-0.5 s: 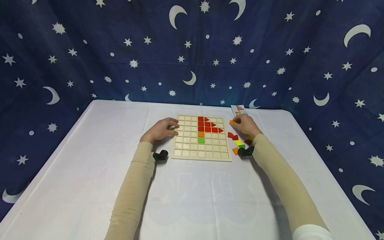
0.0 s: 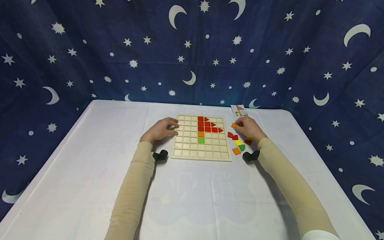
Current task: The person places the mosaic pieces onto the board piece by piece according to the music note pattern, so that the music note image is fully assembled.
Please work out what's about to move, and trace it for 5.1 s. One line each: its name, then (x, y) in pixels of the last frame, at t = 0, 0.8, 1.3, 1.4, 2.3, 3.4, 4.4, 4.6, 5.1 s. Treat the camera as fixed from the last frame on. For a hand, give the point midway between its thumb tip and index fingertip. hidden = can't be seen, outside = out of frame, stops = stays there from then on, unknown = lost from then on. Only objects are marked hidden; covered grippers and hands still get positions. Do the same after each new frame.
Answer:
orange square tile: (234, 125) (217, 137) (201, 147) stops
right hand: (237, 126) (219, 137) (202, 148) (202, 148) (203, 148) (247, 140) (251, 142) stops

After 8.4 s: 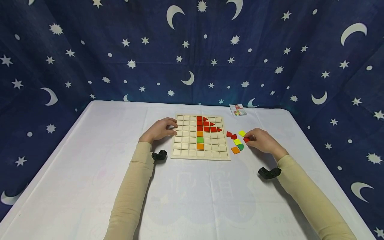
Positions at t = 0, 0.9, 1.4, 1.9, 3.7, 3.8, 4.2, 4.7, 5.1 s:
red quarter-circle tile: (247, 139) (245, 139) (217, 144) (201, 152) stops
right hand: (249, 141) (247, 141) (218, 148) (201, 155) (201, 154) (201, 154) (200, 154) (216, 145) (240, 134)

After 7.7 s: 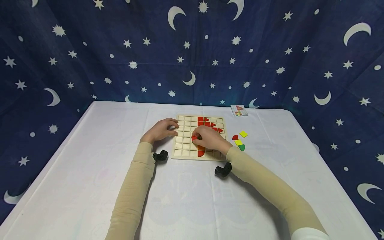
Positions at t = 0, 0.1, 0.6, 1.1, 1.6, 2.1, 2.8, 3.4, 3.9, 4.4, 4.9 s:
right hand: (194, 140) (194, 140) (193, 141) (193, 141) (195, 139) (216, 133) (242, 132) (239, 137) (238, 139) (237, 139) (237, 133)

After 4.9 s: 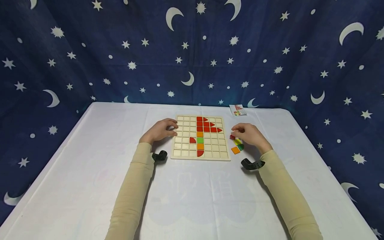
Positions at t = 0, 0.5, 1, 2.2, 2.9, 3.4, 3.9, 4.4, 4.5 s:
red quarter-circle tile: (232, 137) (230, 137) (229, 135) (207, 133) (186, 139) stops
right hand: (236, 132) (233, 137) (231, 137) (208, 134) (187, 140) stops

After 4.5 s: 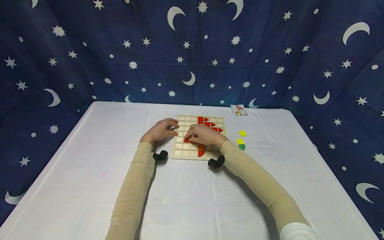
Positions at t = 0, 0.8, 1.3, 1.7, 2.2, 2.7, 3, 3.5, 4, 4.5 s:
orange square tile: (236, 150) (236, 150) (237, 150) (236, 149) (234, 144) (227, 140) (214, 141) (191, 145) (186, 147) (186, 146)
right hand: (188, 140) (233, 132) (239, 149) (238, 151) (236, 145) (229, 142) (216, 142) (192, 146) (187, 148) (188, 147)

